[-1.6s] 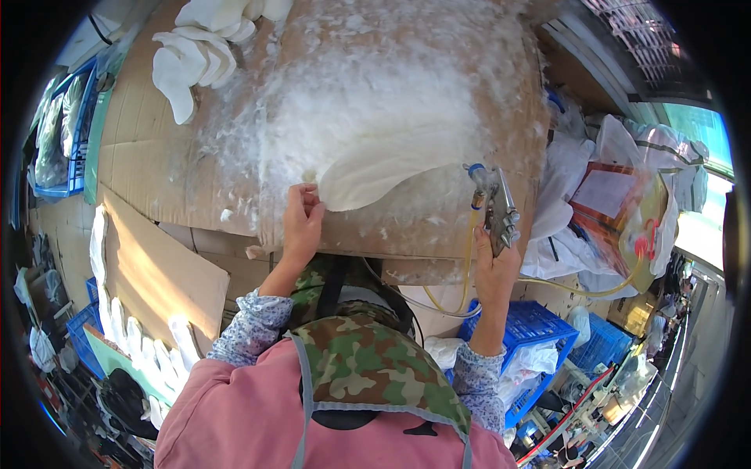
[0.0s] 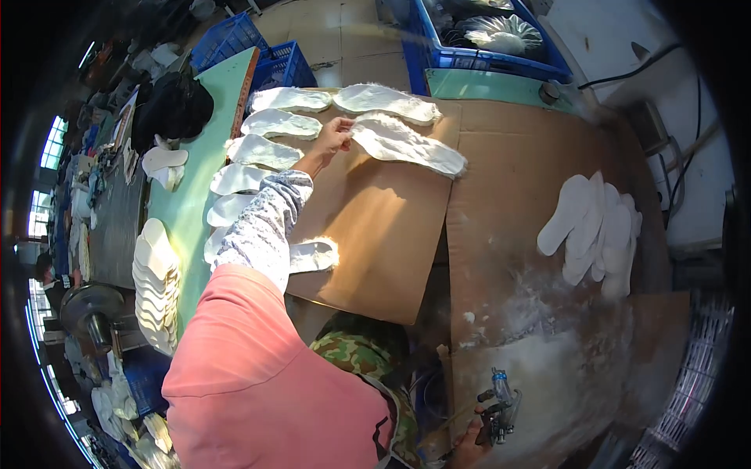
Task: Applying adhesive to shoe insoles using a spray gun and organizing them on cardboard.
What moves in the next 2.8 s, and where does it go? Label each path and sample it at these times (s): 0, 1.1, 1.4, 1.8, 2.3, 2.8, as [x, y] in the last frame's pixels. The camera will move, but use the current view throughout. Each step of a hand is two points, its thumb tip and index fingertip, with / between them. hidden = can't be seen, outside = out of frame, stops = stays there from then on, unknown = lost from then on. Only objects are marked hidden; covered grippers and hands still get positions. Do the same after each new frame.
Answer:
metal spray gun: [500, 410] [466, 432] [459, 445] outside [450, 463] [468, 457]
white shoe insole: [405, 143] [373, 133] stops
white shoe insole: [566, 213] [566, 213] [588, 269] [538, 433] [504, 405] [503, 404]
left hand: [353, 134]/[354, 124] [573, 175]/[578, 172] [614, 267]/[612, 262] [560, 400]/[565, 391] [485, 379]/[504, 372] [479, 372]/[490, 359]
right hand: [482, 419]/[496, 408] [443, 437]/[450, 433] [441, 450]/[445, 449] outside outside/[445, 465] [449, 463]/[462, 457]

